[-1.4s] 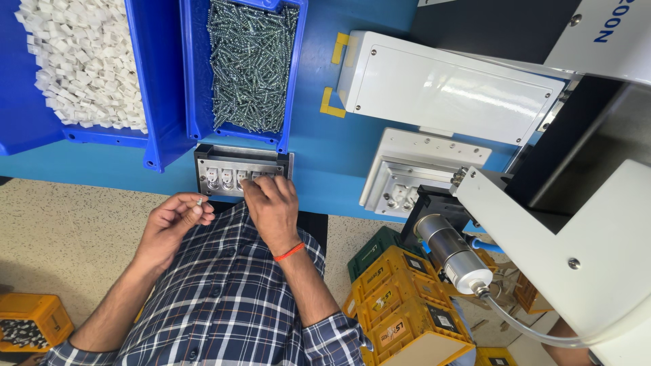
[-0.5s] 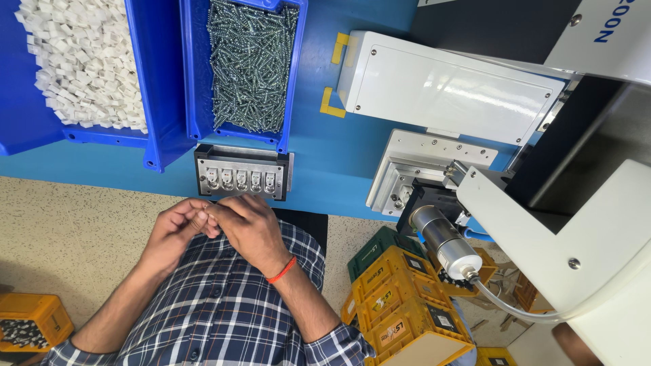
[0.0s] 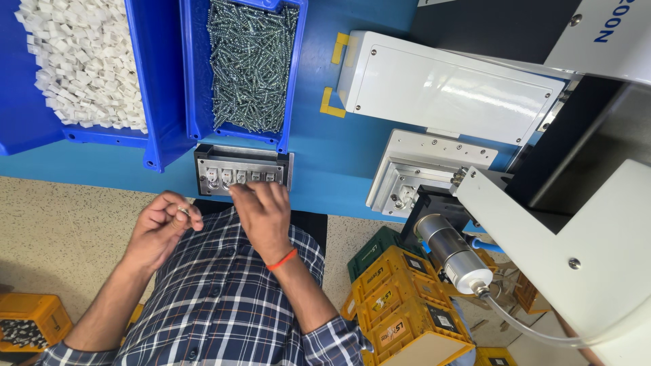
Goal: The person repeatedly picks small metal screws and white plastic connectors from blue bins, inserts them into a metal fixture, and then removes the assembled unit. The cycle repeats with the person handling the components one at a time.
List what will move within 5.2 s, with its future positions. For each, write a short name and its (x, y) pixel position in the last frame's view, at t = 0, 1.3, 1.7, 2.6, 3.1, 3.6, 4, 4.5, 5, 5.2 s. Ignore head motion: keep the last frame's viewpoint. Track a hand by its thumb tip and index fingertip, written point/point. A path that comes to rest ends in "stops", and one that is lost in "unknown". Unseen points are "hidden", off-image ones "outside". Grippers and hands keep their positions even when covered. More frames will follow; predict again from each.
bunch of small metal screws: (183, 209) (173, 201) hidden hidden hidden hidden hidden hidden hidden hidden
handful of white plastic connectors: hidden hidden hidden (105, 81) (79, 89) (158, 232) (191, 234) (183, 214) (186, 220) (187, 215)
left hand: (184, 214)/(189, 208) (173, 205)/(175, 197) (178, 204)/(172, 195) (87, 56)/(104, 68) (103, 67)/(115, 72) (153, 229)/(167, 237) (194, 228)/(207, 239) (183, 206)/(201, 200) (179, 205)/(195, 207) (180, 207)/(196, 210)
right hand: (231, 195)/(233, 188) (213, 188)/(210, 180) (202, 211)/(193, 201) (238, 215)/(238, 202) (218, 223)/(218, 209) (183, 263)/(187, 236) (203, 242)/(204, 228) (269, 190)/(267, 180) (267, 187)/(268, 178) (267, 185)/(268, 176)

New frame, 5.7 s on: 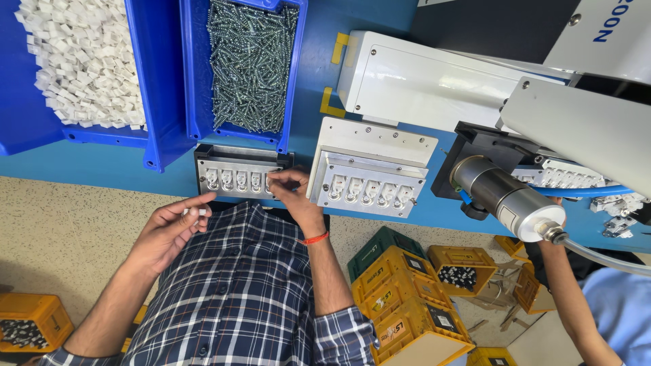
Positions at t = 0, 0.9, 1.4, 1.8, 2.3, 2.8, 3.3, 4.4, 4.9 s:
handful of white plastic connectors: (195, 211) (196, 197) (191, 209) (206, 205) (205, 202) (190, 215) (198, 204) (184, 199) (176, 199)
left hand: (196, 213)/(211, 198) (209, 195)/(222, 191) (185, 199)/(200, 199) (200, 205)/(210, 200) (203, 202)/(221, 192) (187, 206)/(201, 201) (197, 206)/(208, 191) (175, 198)/(184, 195) (173, 200)/(179, 193)
right hand: (269, 184)/(269, 175) (259, 190)/(256, 182) (256, 180)/(253, 175) (225, 208)/(224, 198) (245, 190)/(241, 182) (242, 179)/(240, 175) (206, 209)/(206, 193) (228, 175)/(225, 175) (189, 203)/(190, 193)

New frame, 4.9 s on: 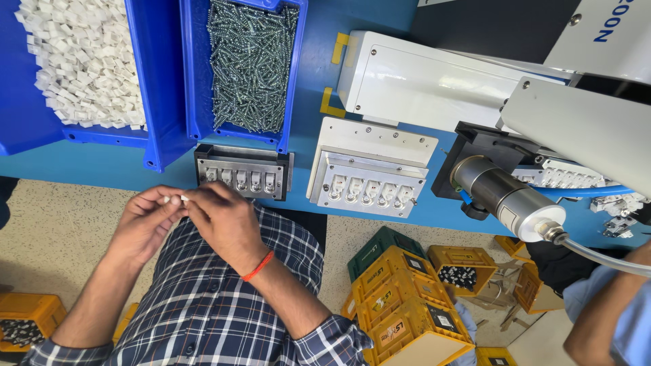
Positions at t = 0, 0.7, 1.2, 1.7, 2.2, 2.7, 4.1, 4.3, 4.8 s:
handful of white plastic connectors: (175, 199) (193, 197) hidden hidden hidden hidden hidden hidden hidden
bunch of assembled white units: hidden (251, 181) (251, 181) (251, 181) (185, 180) (234, 184) (239, 182) (197, 192) (31, 177)
left hand: (172, 200)/(178, 193) (178, 198)/(186, 189) (179, 186)/(183, 176) (190, 192)/(190, 176) (194, 193)/(188, 174) (235, 192)/(230, 177) (245, 189)/(242, 171) (170, 192)/(178, 185) (28, 170)/(41, 160)
right hand: (188, 203)/(188, 193) (197, 201)/(201, 194) (211, 184)/(208, 178) (212, 173)/(209, 172) (227, 189)/(229, 177) (264, 192)/(260, 178) (258, 189)/(265, 173) (214, 191)/(224, 174) (589, 203)/(595, 196)

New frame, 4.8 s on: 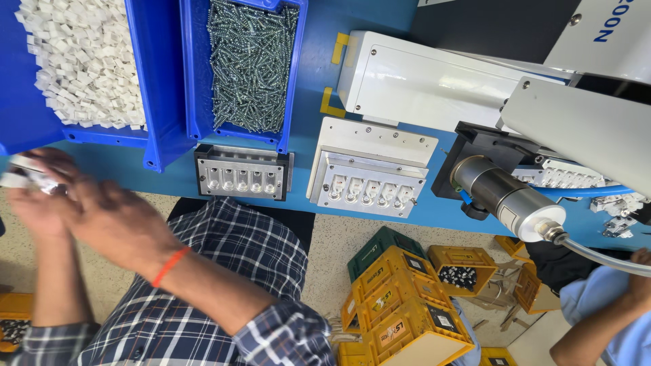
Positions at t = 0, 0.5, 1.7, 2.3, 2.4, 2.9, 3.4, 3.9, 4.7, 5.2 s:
metal five-slot fixture plate: (370, 189) (370, 189) (307, 223) (246, 180) stops
metal five-slot fixture plate: hidden hidden hidden (424, 234) (394, 217) (378, 195) (382, 190) stops
left hand: (29, 168)/(43, 158) (206, 175)/(195, 159) (296, 243)/(303, 202) (248, 198)/(251, 160) (251, 198)/(251, 159) (297, 228)/(330, 217) (307, 240)/(296, 211) (272, 180)/(265, 156) (274, 102)/(273, 78) (250, 85)/(260, 74)
right hand: (589, 204)/(596, 197) (520, 214)/(534, 202) (504, 195)/(507, 182) (408, 243)/(430, 212) (384, 231)/(401, 196) (360, 219)/(372, 166) (533, 118)/(556, 106) (527, 150)/(558, 145) (337, 244)/(348, 233) (308, 246)/(310, 237)

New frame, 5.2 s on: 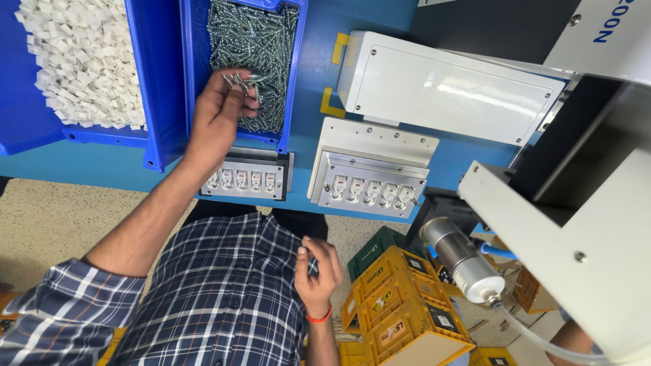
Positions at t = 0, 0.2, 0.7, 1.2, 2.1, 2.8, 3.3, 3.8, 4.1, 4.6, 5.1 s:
bunch of small metal screws: (240, 83) (235, 92) (234, 142) (222, 122) (229, 202) (193, 205) (194, 206) (192, 205) (192, 205) (194, 210) (216, 215)
left hand: (242, 87)/(252, 75) (238, 95)/(244, 77) (243, 145)/(246, 131) (223, 127)/(229, 110) (235, 207)/(237, 189) (199, 210)/(206, 196) (200, 211)/(206, 203) (197, 211)/(204, 203) (198, 211)/(204, 203) (201, 215)/(207, 206) (227, 223)/(235, 213)
right hand: (303, 248)/(305, 239) (302, 242)/(302, 234) (267, 241)/(271, 230) (257, 229)/(262, 218) (238, 206)/(249, 188) (258, 196)/(258, 187) (250, 189)/(251, 181) (259, 198)/(267, 192) (271, 196)/(277, 190) (269, 189)/(266, 178) (235, 226)/(236, 219)

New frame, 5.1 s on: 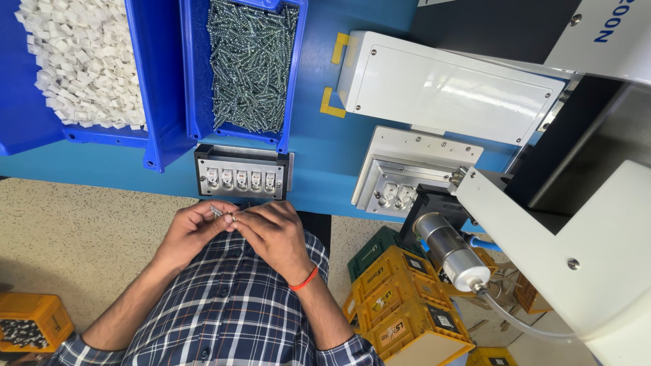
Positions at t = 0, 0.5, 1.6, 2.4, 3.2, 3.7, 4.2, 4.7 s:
bunch of small metal screws: (218, 212) (198, 200) (211, 209) (212, 199) hidden hidden hidden hidden
left hand: (228, 221)/(236, 211) (199, 200)/(211, 192) (209, 215)/(221, 209) (212, 205)/(219, 188) (211, 213)/(220, 196) (214, 211)/(220, 195) (209, 214)/(215, 202) (218, 210)/(224, 185)
right hand: (237, 224)/(237, 217) (255, 190)/(257, 185) (221, 228)/(223, 225) (233, 192)/(229, 182) (229, 191)/(231, 186) (229, 189)/(231, 185) (230, 191)/(231, 185) (228, 185)/(235, 181)

